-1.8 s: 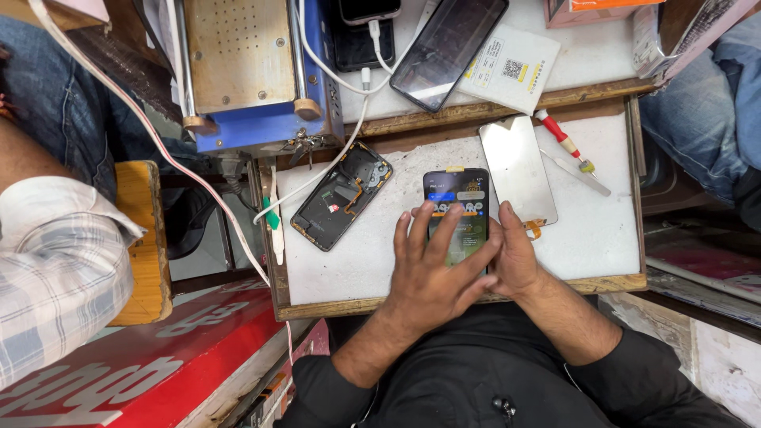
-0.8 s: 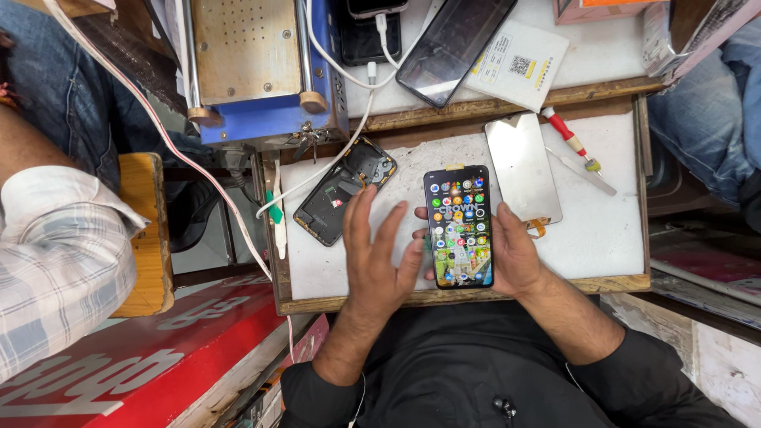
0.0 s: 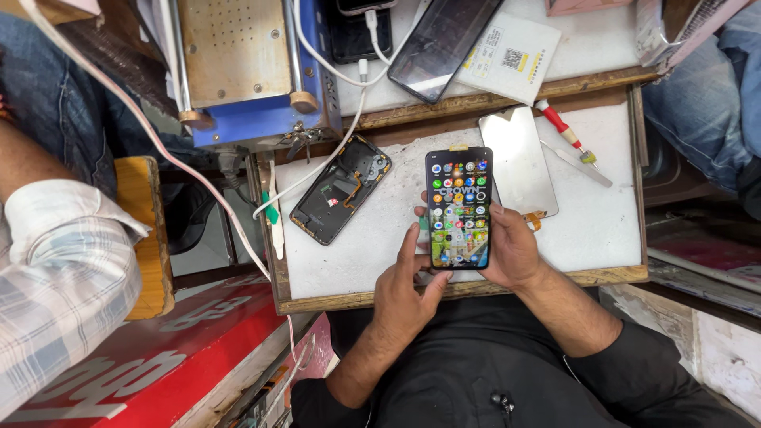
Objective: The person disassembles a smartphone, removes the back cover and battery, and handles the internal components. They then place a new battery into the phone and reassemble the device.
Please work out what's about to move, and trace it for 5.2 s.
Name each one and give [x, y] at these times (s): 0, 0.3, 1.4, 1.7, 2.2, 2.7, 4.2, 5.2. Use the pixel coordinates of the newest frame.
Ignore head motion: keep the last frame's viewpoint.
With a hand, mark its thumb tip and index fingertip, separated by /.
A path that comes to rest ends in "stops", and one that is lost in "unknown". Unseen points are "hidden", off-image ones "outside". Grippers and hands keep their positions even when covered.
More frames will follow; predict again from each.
phone chassis with green circuit board: [459, 209] [458, 210] [454, 204] [450, 203] [456, 203] [447, 212] [431, 206] [446, 207]
Crown display panel with green backing: [459, 209] [458, 210] [454, 204] [450, 203] [456, 203] [447, 212] [431, 206] hidden
left hand: [449, 277]/[411, 225] [449, 275]/[420, 225] [443, 268]/[417, 220] [441, 268]/[415, 219] [446, 271]/[419, 219] [438, 155]/[431, 126] [429, 248]/[420, 221] [449, 191]/[445, 182]
right hand: [492, 200]/[440, 184] [486, 212]/[453, 182] [454, 232]/[453, 191] [476, 217]/[452, 187] [458, 223]/[454, 186] [459, 246]/[446, 186] [453, 224]/[462, 163] [475, 180]/[429, 184]

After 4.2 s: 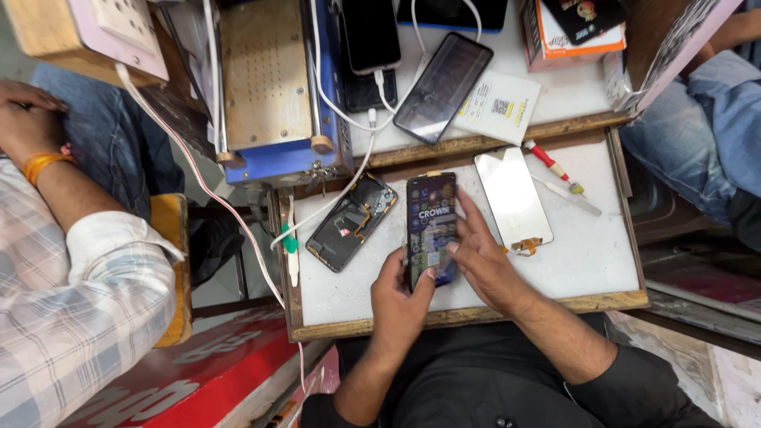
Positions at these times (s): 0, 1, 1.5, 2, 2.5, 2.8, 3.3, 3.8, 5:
phone chassis with green circuit board: [432, 232] [444, 232] [439, 229] [457, 232] [453, 236] [453, 237] [459, 235] [454, 235] [456, 229]
Crown display panel with green backing: [432, 232] hidden hidden hidden hidden hidden [477, 238] [474, 236] [484, 225]
white phone battery with yellow edges: hidden [453, 251] [438, 256] [369, 283] [351, 295] stops
left hand: [431, 270]/[422, 246] [446, 217]/[442, 209] [453, 269]/[421, 226] [356, 299]/[367, 268] [409, 266]/[406, 250] [435, 229]/[433, 211] [437, 237]/[442, 211] [442, 245]/[438, 211] [476, 279]/[416, 216]
right hand: [452, 246]/[458, 193] [470, 208]/[430, 213] [456, 223]/[430, 193] [483, 194]/[432, 192] [475, 203]/[430, 205] [479, 214]/[448, 201] [482, 227]/[452, 199] [475, 231]/[458, 188] [484, 218]/[449, 188]

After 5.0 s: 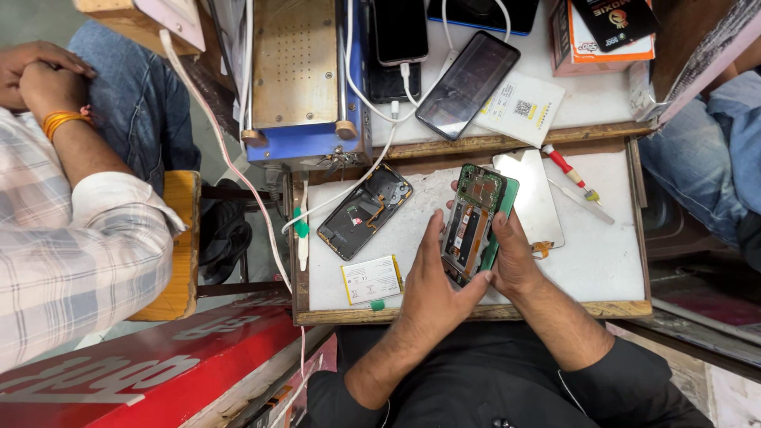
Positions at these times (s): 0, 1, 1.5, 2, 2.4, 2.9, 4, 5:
phone chassis with green circuit board: [471, 226] [388, 200] [380, 252] [452, 238] [455, 239] [433, 263] [448, 237] [496, 252]
Crown display panel with green backing: [499, 224] [488, 223] [490, 158] [491, 81] stops
Moxie display panel with orange flex cable: [615, 15] [615, 15] [615, 15] [615, 15] outside [460, 227] [386, 265] [417, 256]
left hand: [486, 278]/[433, 209] [416, 264]/[338, 207] [399, 306]/[340, 254] [446, 289]/[426, 236] [451, 286]/[432, 237] [436, 298]/[425, 257] [403, 309]/[394, 263] [446, 305]/[422, 254]
right hand: [502, 215]/[467, 186] [490, 198]/[466, 180] [468, 62]/[449, 3] [502, 47]/outside [575, 31]/outside [509, 269]/[475, 231] [473, 232]/[488, 195] [513, 223]/[509, 198]

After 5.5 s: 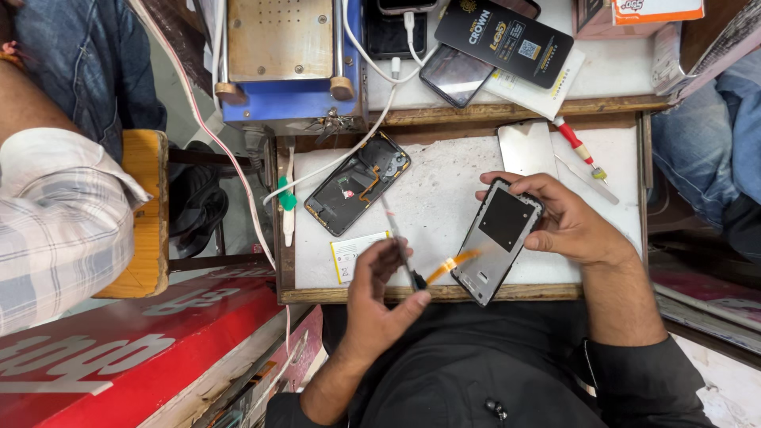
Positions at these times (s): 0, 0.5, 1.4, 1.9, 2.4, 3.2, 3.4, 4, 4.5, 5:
phone chassis with green circuit board: [497, 241] [511, 228] [488, 237] [472, 236] [467, 232] [465, 240] [460, 241] [474, 245] [480, 217] [488, 218]
Moxie display panel with orange flex cable: [398, 241] [422, 271] [493, 234] [479, 233] [472, 229] [462, 237] [456, 237] [469, 244] [477, 217] hidden
left hand: [429, 293]/[392, 239] [434, 327]/[390, 262] [493, 287]/[475, 225] [476, 270]/[471, 229] [476, 265]/[463, 224] [473, 261]/[433, 217] [471, 263]/[435, 220] [467, 268]/[443, 215] [450, 258]/[403, 205] [447, 269]/[457, 252]
right hand: [523, 242]/[509, 193] [551, 237]/[561, 163] [511, 264]/[507, 171] [512, 230]/[513, 198] [507, 230]/[510, 213] [485, 249]/[489, 233] [499, 243]/[502, 223] [526, 252]/[521, 234] [539, 210]/[556, 162] [548, 174]/[498, 148]

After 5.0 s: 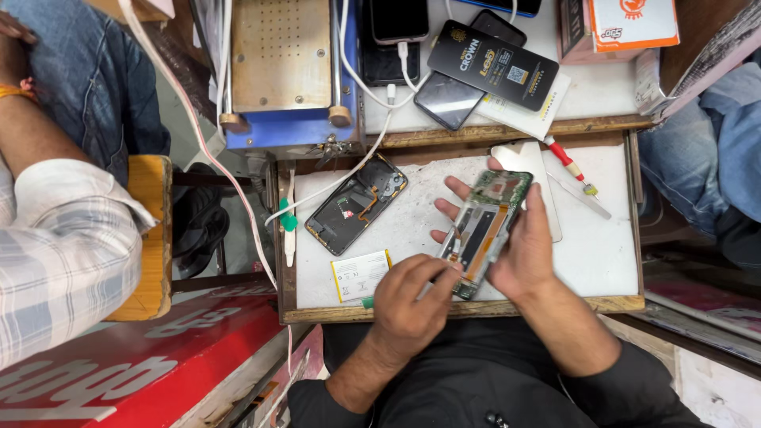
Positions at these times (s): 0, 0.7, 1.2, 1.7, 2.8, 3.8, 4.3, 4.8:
phone chassis with green circuit board: [484, 232] [473, 241] stops
left hand: [445, 284]/[454, 267] [464, 239]/[460, 214] [464, 240]/[463, 213] [460, 233]/[458, 216] [445, 239]/[458, 217] [451, 245]/[457, 214] [455, 239]/[459, 212] [452, 236]/[458, 211]
right hand: [540, 188]/[492, 164] [520, 211]/[466, 179] [516, 213]/[462, 182] [513, 213]/[460, 184] [508, 209]/[457, 184] [511, 199]/[459, 181] stops

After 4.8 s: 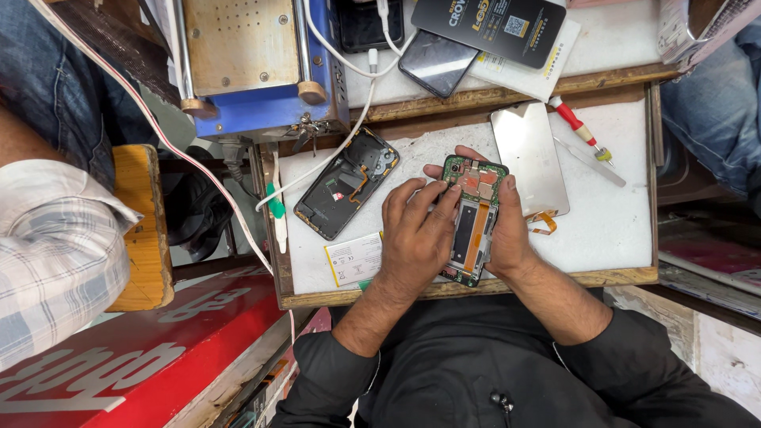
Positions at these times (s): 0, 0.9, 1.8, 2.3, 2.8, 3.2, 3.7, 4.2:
phone chassis with green circuit board: [471, 220] [469, 221] [468, 220] [461, 225] [461, 223] [464, 222] [472, 205] [467, 205]
left hand: [451, 213]/[456, 187] [452, 204]/[452, 190] [444, 217]/[456, 187] [439, 203]/[442, 197] [437, 208]/[448, 188] [444, 211]/[451, 190] [393, 263]/[391, 220] [366, 267]/[369, 234]
right hand: [514, 176]/[460, 152] [507, 180]/[456, 155] [510, 170]/[455, 153] [501, 177]/[448, 158] [502, 175]/[449, 156] [502, 170]/[450, 153] [510, 164]/[475, 134] [481, 228]/[487, 125]

